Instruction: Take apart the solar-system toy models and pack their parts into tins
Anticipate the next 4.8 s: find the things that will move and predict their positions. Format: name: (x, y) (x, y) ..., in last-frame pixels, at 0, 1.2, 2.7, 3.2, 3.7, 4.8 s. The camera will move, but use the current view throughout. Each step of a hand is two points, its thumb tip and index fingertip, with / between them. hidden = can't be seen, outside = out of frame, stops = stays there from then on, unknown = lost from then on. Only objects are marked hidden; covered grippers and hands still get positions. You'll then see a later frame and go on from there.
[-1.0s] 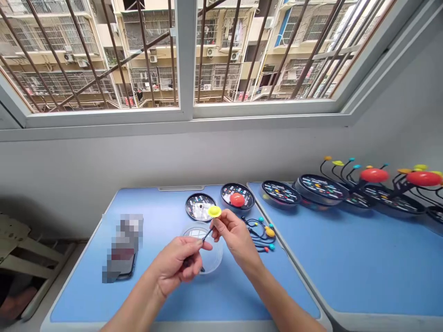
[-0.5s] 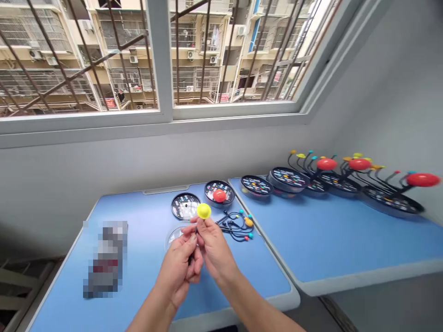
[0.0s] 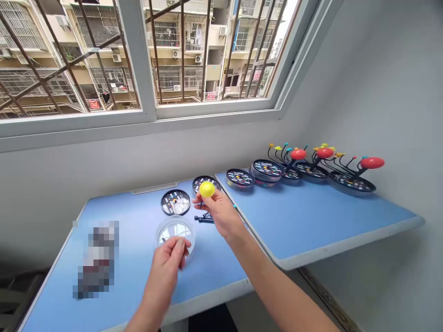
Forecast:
yellow ringed planet: (206, 190) (174, 213) (182, 232) (176, 234) stops
left hand: (187, 239)/(192, 250) (176, 221)/(177, 232) (169, 232)/(174, 238) (168, 230)/(173, 229) (185, 281)/(192, 283) (199, 286)/(205, 295)
right hand: (201, 192)/(201, 197) (180, 224)/(181, 220) (181, 238)/(177, 234) (194, 243)/(191, 244) (227, 218)/(225, 222) (227, 235)/(223, 243)

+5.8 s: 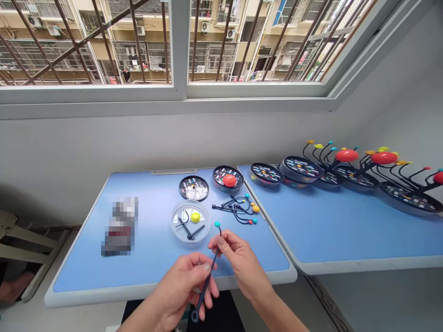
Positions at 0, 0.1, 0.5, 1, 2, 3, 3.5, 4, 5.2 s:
small teal planet piece: (217, 224) (217, 221) (229, 195) (208, 216) hidden (195, 227) stops
curved black rod: (220, 234) (221, 232) (235, 213) (200, 236) (166, 261) (188, 207) (191, 213) hidden hidden
straight black connector arm: (203, 293) (199, 285) hidden hidden hidden hidden (181, 216) stops
left hand: (216, 263)/(218, 268) (217, 264)/(218, 275) (226, 258)/(227, 272) (201, 217)/(202, 216) (182, 232)/(183, 242) (190, 210)/(194, 210) (201, 235)/(206, 241) (215, 266)/(225, 269) (229, 228)/(233, 235)
right hand: (216, 235)/(214, 248) (218, 233)/(215, 245) (234, 217)/(235, 224) (205, 245)/(205, 259) (228, 237)/(229, 252) (226, 226)/(223, 231) (232, 201)/(223, 202) (241, 202)/(228, 203) (233, 244)/(222, 240)

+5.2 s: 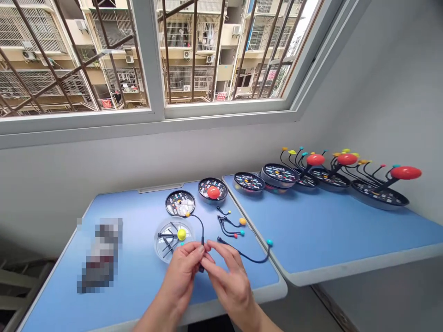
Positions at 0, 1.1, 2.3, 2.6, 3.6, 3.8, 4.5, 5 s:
small orange planet piece: (188, 214) (223, 200) hidden hidden (176, 254) stops
large teal planet piece: (270, 243) (270, 243) (270, 243) (270, 243) (224, 235) (182, 229) (282, 221) (200, 266)
curved black rod: (201, 224) (231, 213) (156, 248) (173, 231) hidden hidden hidden hidden
long curved black rod: (253, 260) (253, 260) (253, 260) (253, 260) (226, 251) (199, 256) (257, 228) (179, 287)
straight black connector arm: (228, 244) (228, 244) (228, 244) (228, 244) (195, 295) (184, 320) hidden hidden
left hand: (208, 246)/(214, 253) (193, 273)/(194, 281) (160, 241)/(163, 249) (170, 236)/(180, 235) (201, 271)/(212, 284) (200, 289)/(210, 291) (207, 305)/(205, 325) (188, 278)/(189, 276)
right hand: (214, 264)/(201, 261) (224, 220)/(227, 231) (195, 249)/(199, 258) (180, 238)/(178, 241) (213, 280)/(206, 289) (213, 281)/(206, 283) (235, 239)/(237, 246) (178, 303)/outside

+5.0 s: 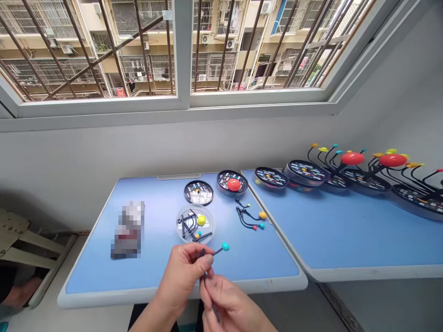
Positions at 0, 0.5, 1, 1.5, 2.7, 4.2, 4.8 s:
large teal planet piece: (226, 247) (226, 276) hidden hidden (205, 232) stops
small red planet piece: (255, 228) (255, 228) (255, 228) (255, 228) (241, 248) (221, 273) (213, 278)
long curved black rod: (206, 263) (207, 278) (162, 253) (198, 212) hidden hidden hidden
left hand: (218, 255)/(216, 255) (215, 282)/(220, 300) (183, 240)/(181, 255) (195, 213)/(203, 211) (221, 258)/(226, 259) (223, 275)/(226, 284) (205, 283)/(204, 295)
right hand: (206, 276)/(204, 302) (217, 273)/(218, 282) (255, 251)/(257, 266) (205, 225)/(201, 223) (252, 265)/(251, 266) (209, 293)/(217, 312) (207, 274)/(222, 293)

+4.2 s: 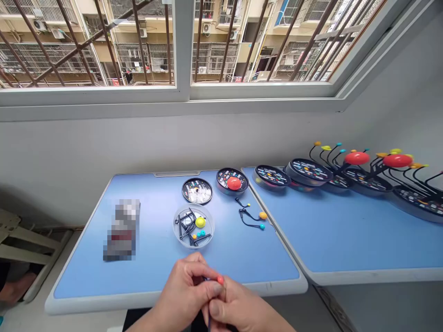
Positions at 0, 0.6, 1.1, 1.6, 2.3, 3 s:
small red planet piece: (220, 279) (211, 285) (222, 242) (209, 238) (194, 234) hidden
small blue-green planet piece: (262, 227) (262, 227) (262, 227) (262, 227) (240, 218) (216, 208)
left hand: (223, 284)/(225, 293) (203, 291)/(202, 304) (189, 243)/(190, 255) (196, 227)/(199, 228) (216, 281)/(229, 287) (200, 243)/(198, 246)
right hand: (208, 307)/(216, 323) (205, 283)/(221, 304) (222, 243)/(220, 253) (218, 227)/(212, 225) (244, 221)/(245, 229) (217, 197)/(217, 204)

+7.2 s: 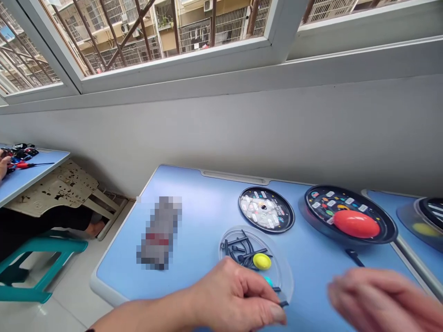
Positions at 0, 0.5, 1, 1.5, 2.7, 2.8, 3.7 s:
left hand: (287, 317)/outside (246, 254)/(256, 259) (260, 260)/(271, 262) (253, 263)/(269, 261) outside outside outside

